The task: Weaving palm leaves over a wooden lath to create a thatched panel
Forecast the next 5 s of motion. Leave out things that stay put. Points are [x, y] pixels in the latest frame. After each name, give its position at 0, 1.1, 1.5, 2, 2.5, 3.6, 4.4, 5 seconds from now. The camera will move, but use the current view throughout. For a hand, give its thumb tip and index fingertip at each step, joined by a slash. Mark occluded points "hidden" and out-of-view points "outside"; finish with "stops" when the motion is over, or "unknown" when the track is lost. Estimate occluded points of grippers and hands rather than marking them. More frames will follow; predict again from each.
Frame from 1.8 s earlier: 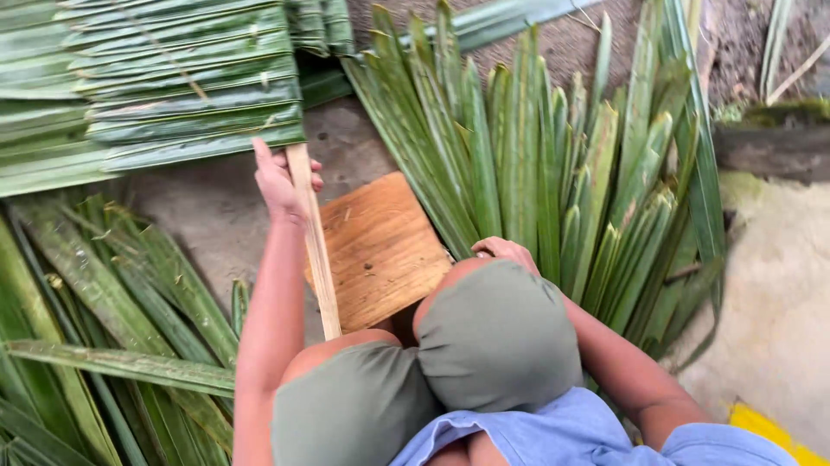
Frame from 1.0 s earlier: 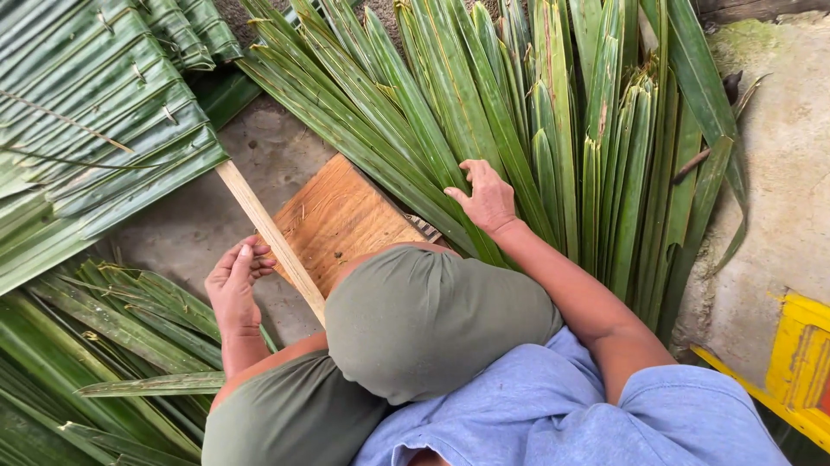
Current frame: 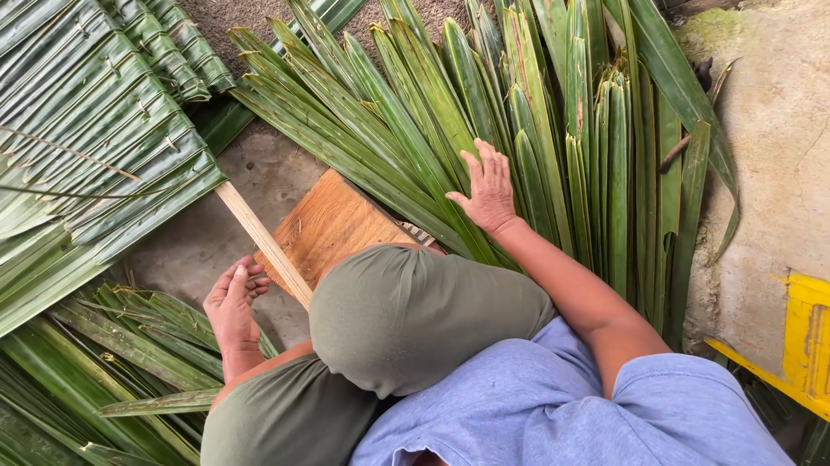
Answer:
long green palm leaf: [473, 110] [484, 136] [587, 203] [477, 211] [477, 211] [477, 211] [477, 211] [459, 93]
long green palm leaf: hidden hidden hidden hidden hidden [273, 48] [272, 74] [142, 27]
left hand: [239, 268]/[244, 260] [237, 266]/[242, 259] [234, 267]/[243, 259] [235, 264]/[241, 257] [236, 264]/[242, 256] [225, 160]/[195, 18] [192, 48]/[188, 50] [111, 31]/outside
right hand: [448, 196]/[463, 151] [480, 173]/[487, 156] [528, 111]/[525, 82] [485, 138]/[482, 132] [484, 152]/[506, 116] outside/[270, 27] [525, 180]/[559, 157] outside

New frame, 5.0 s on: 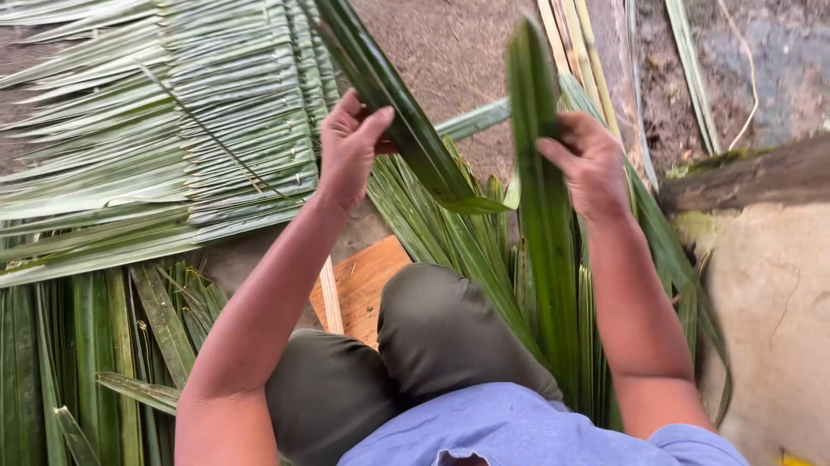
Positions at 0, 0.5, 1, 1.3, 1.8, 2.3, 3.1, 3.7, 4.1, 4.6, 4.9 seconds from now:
long green palm leaf: [547, 207] [447, 164] [437, 175] [433, 177] [433, 179] [422, 180] [323, 233] [374, 247] [353, 249] [349, 248] [345, 246]
long green palm leaf: [402, 116] [387, 102] [376, 116] [371, 120] [371, 121] [375, 154] [280, 278] [343, 270] [328, 271] stops
left hand: [388, 113]/[389, 94] [408, 135]/[406, 108] [411, 143]/[407, 137] [407, 144]/[403, 139] [414, 147]/[406, 141] [367, 110]/[358, 105] [165, 292]/[165, 305] [293, 274]/[290, 285] [284, 269]/[280, 281] [288, 264]/[283, 274] [289, 261]/[285, 271]
right hand: [542, 145]/[547, 122] [427, 79]/[429, 51] [412, 92]/[412, 64] [403, 95]/[403, 63] [400, 92]/[401, 57] [440, 114]/[418, 78] [350, 239]/[344, 229] [381, 248]/[377, 242] [359, 258]/[360, 243] [354, 259]/[356, 248] [348, 257]/[344, 244]

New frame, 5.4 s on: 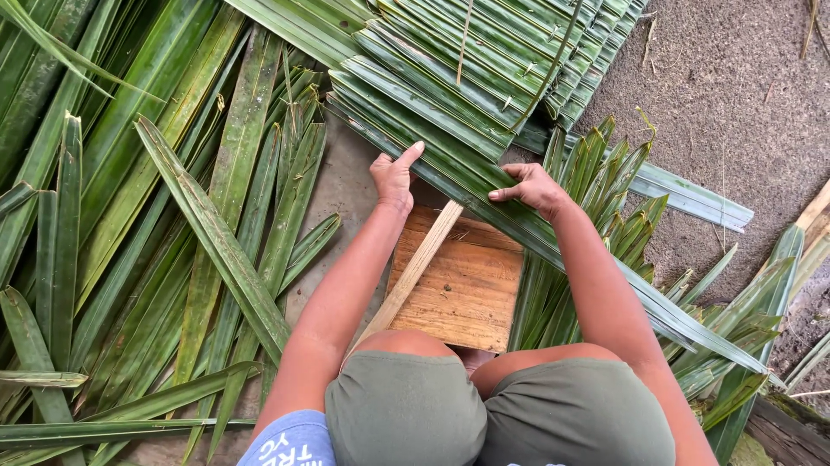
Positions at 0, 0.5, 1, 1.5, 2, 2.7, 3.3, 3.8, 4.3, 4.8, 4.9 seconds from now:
long green palm leaf: [482, 184] [481, 184] [484, 186] [491, 187] [471, 174] [451, 166] [404, 132] [419, 145] [391, 138] [396, 136] [398, 135]
long green palm leaf: [444, 184] [459, 194] [466, 199] [465, 200] [458, 196] [413, 171] [385, 147] [360, 143] [362, 159] stops
left hand: [420, 143]/[406, 148] [463, 163]/[446, 156] [462, 166]/[442, 158] [464, 168]/[446, 161] [463, 164]/[447, 161] [454, 172]/[431, 180] [327, 85]/[323, 88] [391, 141]/[391, 141] [458, 162]/[429, 154] stops
right hand: [488, 203]/[489, 180] [491, 201]/[491, 180] [487, 205]/[494, 192] [492, 213]/[509, 198] [473, 184]/[489, 191] [463, 179]/[468, 175] [475, 174]/[474, 172] [472, 180]/[476, 176] [465, 182]/[469, 176] [496, 172]/[482, 166] [492, 154]/[492, 173]

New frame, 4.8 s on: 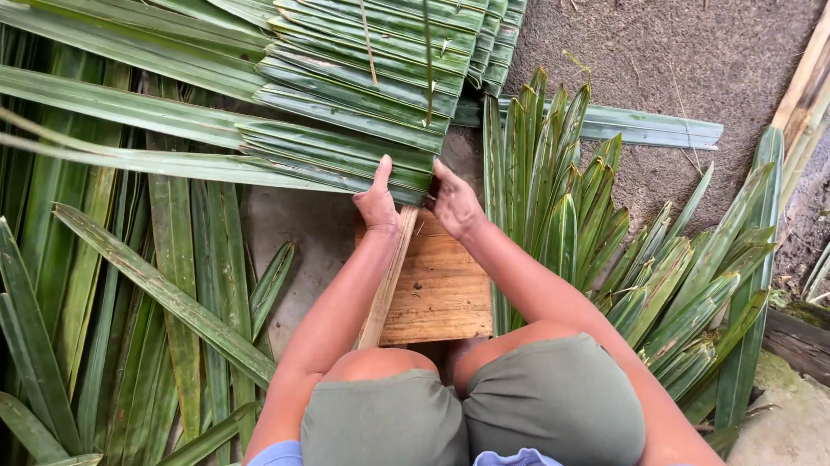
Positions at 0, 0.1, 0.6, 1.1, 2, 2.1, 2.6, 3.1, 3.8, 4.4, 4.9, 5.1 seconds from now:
long green palm leaf: [324, 145] [323, 145] [324, 143] [325, 141] [327, 143] [327, 142] [330, 143] [332, 141] [338, 130] [338, 117] stops
long green palm leaf: [298, 173] [297, 173] [297, 171] [298, 169] [299, 171] [300, 170] [302, 169] [303, 167] [311, 156] [310, 146] stops
left hand: [392, 152]/[372, 154] [392, 154]/[373, 156] [392, 151]/[371, 151] [390, 149]/[375, 157] [389, 148]/[375, 155] [390, 147]/[375, 154] [387, 145]/[373, 154] [390, 145]/[377, 152] [400, 136]/[388, 148] [406, 131]/[392, 145] [407, 135]/[389, 144] [409, 136]/[384, 143]
right hand: [433, 156]/[422, 152] [421, 140]/[424, 161] [423, 156]/[409, 157] [423, 186]/[417, 199] [436, 165]/[436, 142] [432, 162]/[442, 139] [439, 151]/[443, 146] [427, 180]/[420, 190] [439, 155]/[429, 162] [430, 166]/[430, 161] [420, 186]/[433, 156] [423, 179]/[441, 145]

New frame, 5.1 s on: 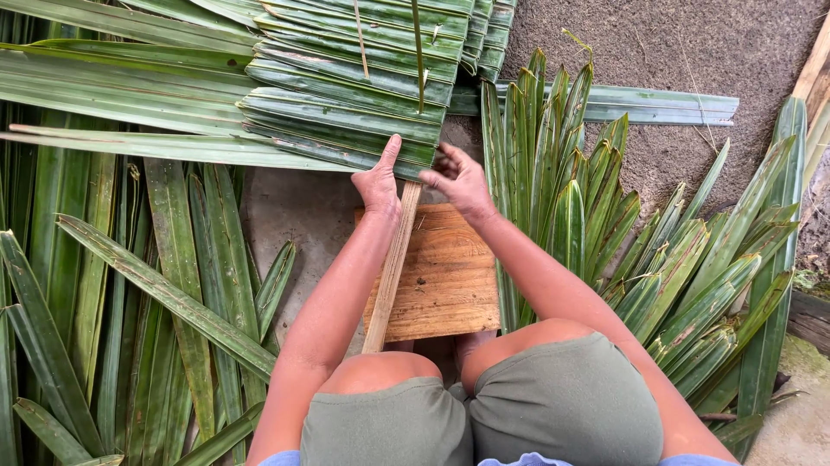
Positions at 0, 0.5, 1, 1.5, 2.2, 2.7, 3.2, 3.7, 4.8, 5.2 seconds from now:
thatched palm leaf panel: [361, 67] [357, 71] [360, 80] [353, 76] [351, 80] [349, 74] [345, 82] [341, 84] [351, 81] [356, 79]
wooden lath: [393, 268] [389, 269] [389, 276] [374, 280] [375, 283] [375, 277] [374, 274] [374, 279] [379, 275] [384, 274]
long green palm leaf: [327, 116] [321, 132] [326, 127] [317, 125] [314, 128] [313, 123] [312, 125] [310, 129] [311, 125] [315, 124]
thin stitching strip: [361, 39] [361, 39] [361, 39] [361, 39] [361, 39] [361, 39] [346, 20] outside [288, 295] [275, 255]
left hand: [403, 132]/[380, 140] [400, 136]/[373, 139] [392, 128]/[370, 137] [386, 130]/[366, 145] [394, 136]/[380, 144] [383, 142]/[376, 142] [385, 140]/[377, 142] [381, 141]/[377, 144] [397, 132]/[380, 137] [398, 134]/[381, 138]
right hand: [421, 175]/[439, 139] [406, 135]/[417, 123] [438, 123]/[438, 121] [408, 142]/[411, 129] [395, 134]/[405, 133] [412, 67]/[407, 51] [349, 69]/[342, 57] [381, 11]/[387, 10] [392, 135]/[399, 137] [393, 137]/[397, 143]

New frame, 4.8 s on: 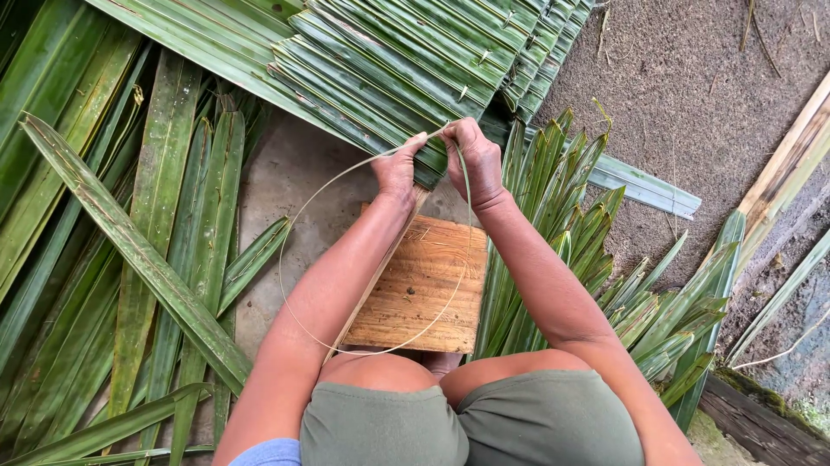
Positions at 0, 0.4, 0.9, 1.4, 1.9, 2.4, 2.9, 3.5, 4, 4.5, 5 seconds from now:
thatched palm leaf panel: [409, 71] [410, 71] [413, 69] [400, 75] [400, 73] [403, 72] [401, 73] [395, 73] [404, 70] [413, 56] [410, 45]
wooden lath: [384, 267] [385, 267] [382, 267] [370, 277] [372, 275] [375, 273] [375, 274] [371, 272] [370, 272] [395, 254] [415, 220]
thin stitching strip: [283, 265] [280, 220] [319, 230] [257, 232] [248, 153] [277, 190] [269, 211] [299, 227] [345, 237] [415, 193] hidden
left hand: [434, 133]/[413, 134] [431, 136]/[411, 135] [431, 129]/[403, 142] [446, 118]/[402, 140] [435, 120]/[397, 120] [440, 118]/[407, 130] [435, 123]/[409, 133] [431, 126]/[405, 134] [427, 122]/[405, 145] [425, 133]/[412, 151] [421, 133]/[413, 140]
right hand: [438, 134]/[446, 138] [439, 136]/[442, 143] [442, 137]/[445, 137] [429, 150]/[437, 139] [423, 178]/[431, 182] [433, 146]/[430, 154] [431, 148]/[428, 156] [429, 136]/[426, 145] [446, 160]/[449, 164] [417, 213]/[409, 212] unknown

